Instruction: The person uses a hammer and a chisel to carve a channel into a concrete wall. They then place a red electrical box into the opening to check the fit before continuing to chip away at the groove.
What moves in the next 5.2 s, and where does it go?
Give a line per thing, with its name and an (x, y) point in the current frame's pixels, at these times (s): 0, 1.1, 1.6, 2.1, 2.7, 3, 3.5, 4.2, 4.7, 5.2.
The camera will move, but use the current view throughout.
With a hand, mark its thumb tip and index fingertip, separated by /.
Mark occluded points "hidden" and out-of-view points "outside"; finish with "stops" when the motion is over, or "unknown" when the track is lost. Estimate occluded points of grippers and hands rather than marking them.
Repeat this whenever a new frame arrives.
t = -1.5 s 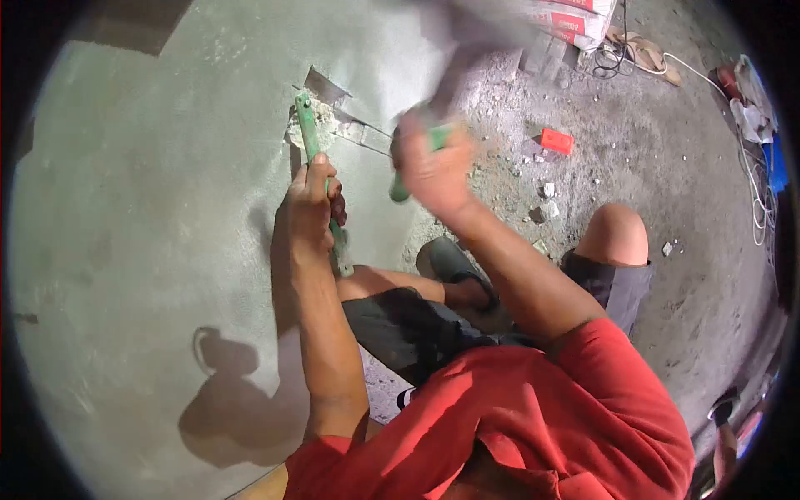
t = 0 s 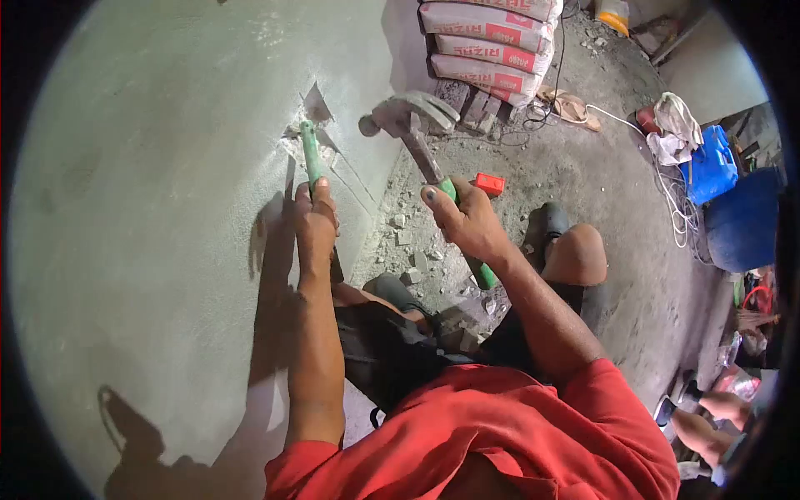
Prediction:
claw hammer with green handle: (435, 177) (428, 139) (470, 122) (496, 114) (484, 129) (483, 133) (476, 131) (413, 95) (422, 127) (465, 165)
green-handled chisel: (318, 190) (347, 198) (333, 171) (335, 178) (335, 186) (336, 163) (328, 165) (334, 163) (354, 192) (331, 174)
left hand: (325, 175)/(327, 186) (353, 180)/(356, 195) (345, 154)/(329, 174) (349, 162)/(332, 176) (349, 165)/(339, 188) (343, 146)/(343, 165) (339, 148)/(329, 167) (335, 137)/(343, 163) (353, 168)/(362, 188) (336, 158)/(328, 173)
right hand: (427, 187)/(438, 201) (417, 155)/(423, 169) (464, 125)/(459, 148) (492, 118)/(473, 133) (478, 130)/(468, 152) (475, 140)/(472, 159) (466, 140)/(462, 155) (398, 104)/(405, 116) (407, 136)/(413, 147) (455, 169)/(454, 184)

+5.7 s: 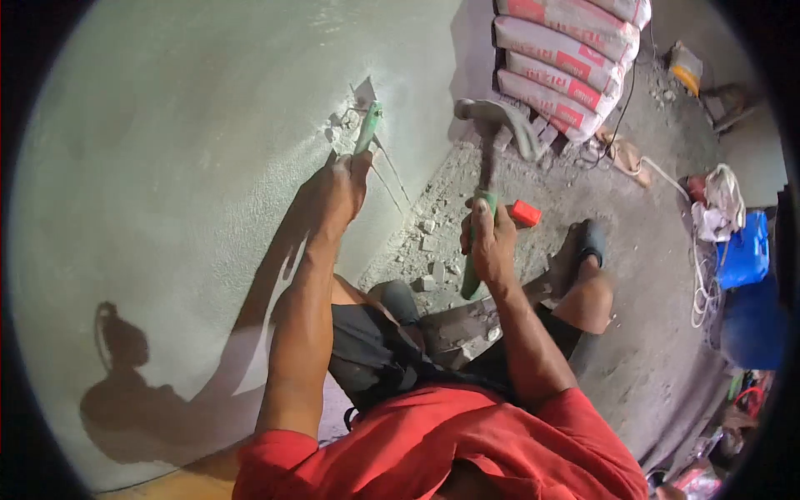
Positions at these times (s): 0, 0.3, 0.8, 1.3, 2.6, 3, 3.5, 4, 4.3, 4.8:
claw hammer with green handle: (485, 190) (480, 163) (534, 143) (582, 137) (425, 168) (544, 136) (530, 142) (561, 137) (474, 159) (453, 174)
green-handled chisel: (358, 165) (366, 166) (372, 169) (364, 167) (363, 177) (389, 189) (371, 168) (369, 170) (373, 169) (377, 169)
left hand: (371, 160)/(361, 170) (379, 166)/(359, 154) (385, 154)/(374, 171) (378, 152)/(351, 156) (379, 153)/(366, 167) (401, 171)/(381, 188) (385, 152)/(364, 167) (384, 151)/(373, 161) (391, 144)/(383, 156) (395, 143)/(391, 156)
right hand: (489, 200)/(472, 200) (472, 170)/(457, 181) (517, 140)/(492, 150) (576, 139)/(536, 151) (428, 168)/(427, 183) (536, 136)/(510, 155) (512, 144)/(491, 162) (528, 133)/(507, 147) (467, 149)/(457, 172) (445, 166)/(440, 187)

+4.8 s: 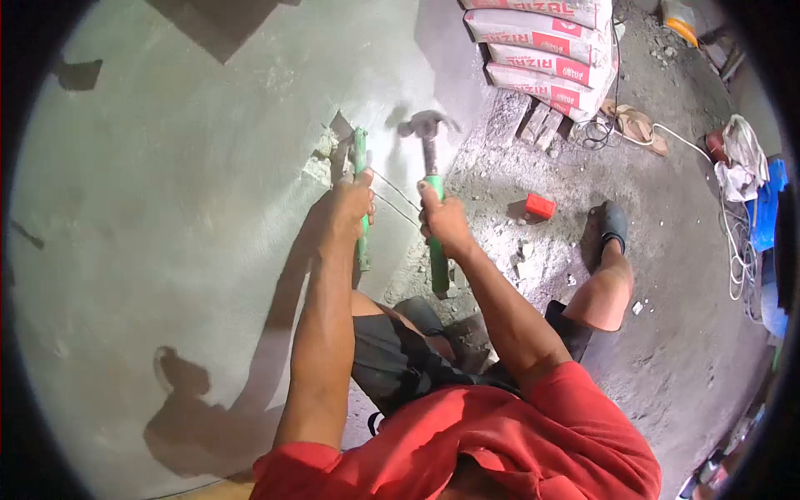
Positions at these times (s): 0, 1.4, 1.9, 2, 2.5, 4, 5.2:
claw hammer with green handle: (432, 187) (517, 137) (416, 177) (438, 162) (469, 153) (415, 191) (410, 172)
green-handled chisel: (361, 195) (353, 196) (351, 196) (353, 195) (363, 195) (348, 202) (340, 202)
left hand: (373, 169)/(373, 181) (362, 171)/(365, 184) (364, 169)/(366, 182) (364, 171)/(366, 184) (374, 170)/(373, 184) (359, 178)/(360, 194) (345, 172)/(351, 187)
right hand: (422, 181)/(423, 202) (513, 130)/(491, 155) (404, 177)/(409, 193) (424, 159)/(428, 179) (466, 145)/(457, 172) (404, 188)/(405, 202) (400, 178)/(407, 190)

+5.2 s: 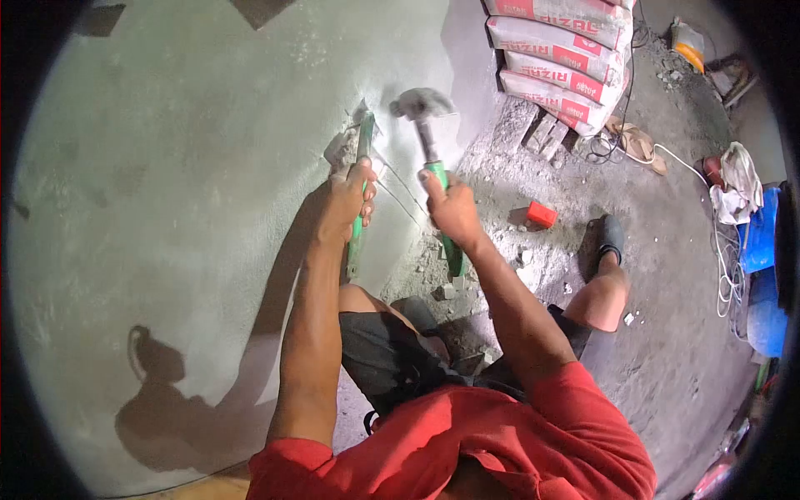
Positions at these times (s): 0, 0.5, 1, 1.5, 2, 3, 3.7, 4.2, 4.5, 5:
claw hammer with green handle: (435, 169) (427, 189) (425, 194) (505, 188) (475, 193) (455, 201) (484, 187) (433, 196) (478, 163) (501, 156)
left hand: (370, 162)/(372, 178) (366, 164)/(369, 183) (360, 172)/(365, 190) (375, 168)/(367, 182) (364, 166)/(352, 179) (363, 173)/(356, 182) (364, 182)/(346, 191) (354, 175)/(340, 185) (349, 171)/(341, 187) (351, 171)/(345, 191)
right hand: (425, 174)/(429, 187) (417, 188)/(422, 198) (414, 191)/(421, 201) (497, 187)/(491, 209) (445, 190)/(443, 199) (425, 198)/(432, 194) (477, 194)/(469, 213) (420, 194)/(425, 198) (444, 183)/(449, 185) (455, 169)/(456, 183)

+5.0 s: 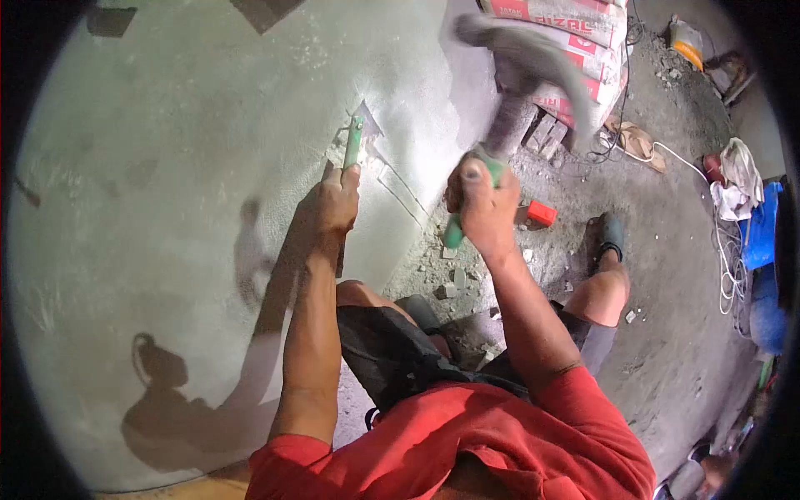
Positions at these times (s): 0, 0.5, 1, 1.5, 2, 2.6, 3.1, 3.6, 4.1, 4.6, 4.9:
claw hammer with green handle: (491, 150) (477, 149) (508, 141) (490, 131) (478, 200) (512, 228) (524, 221) (503, 214) (480, 179) (421, 189) (493, 156)
green-handled chisel: (348, 185) (350, 183) (348, 183) (349, 183) (416, 242) (384, 228) (392, 206) (347, 190) (345, 182) (350, 175) (350, 176)
left hand: (351, 168)/(346, 188) (352, 170)/(349, 185) (355, 163)/(353, 183) (357, 167)/(356, 188) (422, 227)/(409, 233) (399, 216)/(386, 223) (402, 186)/(399, 201) (362, 179)/(350, 188) (356, 168)/(344, 182) stops
right hand: (447, 163)/(450, 177) (441, 169)/(445, 176) (472, 159)/(467, 166) (461, 143)/(455, 156) (462, 200)/(470, 211) (502, 219)/(500, 234) (513, 209)/(510, 225) (493, 222)/(499, 221) (463, 184)/(458, 196) (412, 181)/(409, 186) (464, 158)/(451, 165)

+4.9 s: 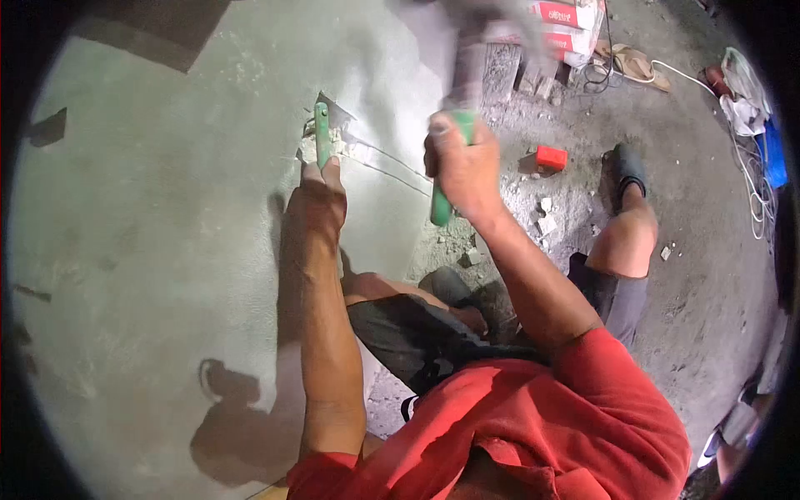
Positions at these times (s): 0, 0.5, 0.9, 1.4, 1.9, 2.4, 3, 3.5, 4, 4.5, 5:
claw hammer with green handle: (460, 112) (475, 111) (457, 125) (396, 134) (422, 129) (431, 123) (458, 92) (425, 126) (393, 151) (445, 117) (463, 95)
green-handled chisel: (326, 172) (354, 190) (325, 173) (330, 171) stops
left hand: (328, 162)/(325, 176) (351, 175)/(336, 178) (330, 150)/(328, 171) (334, 146)/(334, 162) (332, 144)/(329, 158) (335, 142)/(335, 160) (336, 142)/(335, 157) (336, 148)/(338, 160) (332, 152)/(335, 168) (337, 151)/(339, 169) (340, 150)/(342, 161)
right hand: (424, 124)/(418, 135) (447, 111)/(444, 129) (439, 133)/(444, 144) (382, 137)/(397, 139) (403, 126)/(416, 135) (412, 122)/(423, 139) (438, 87)/(441, 115) (409, 124)/(424, 137) (385, 145)/(399, 144) (398, 128)/(401, 142) (410, 111)/(416, 122)

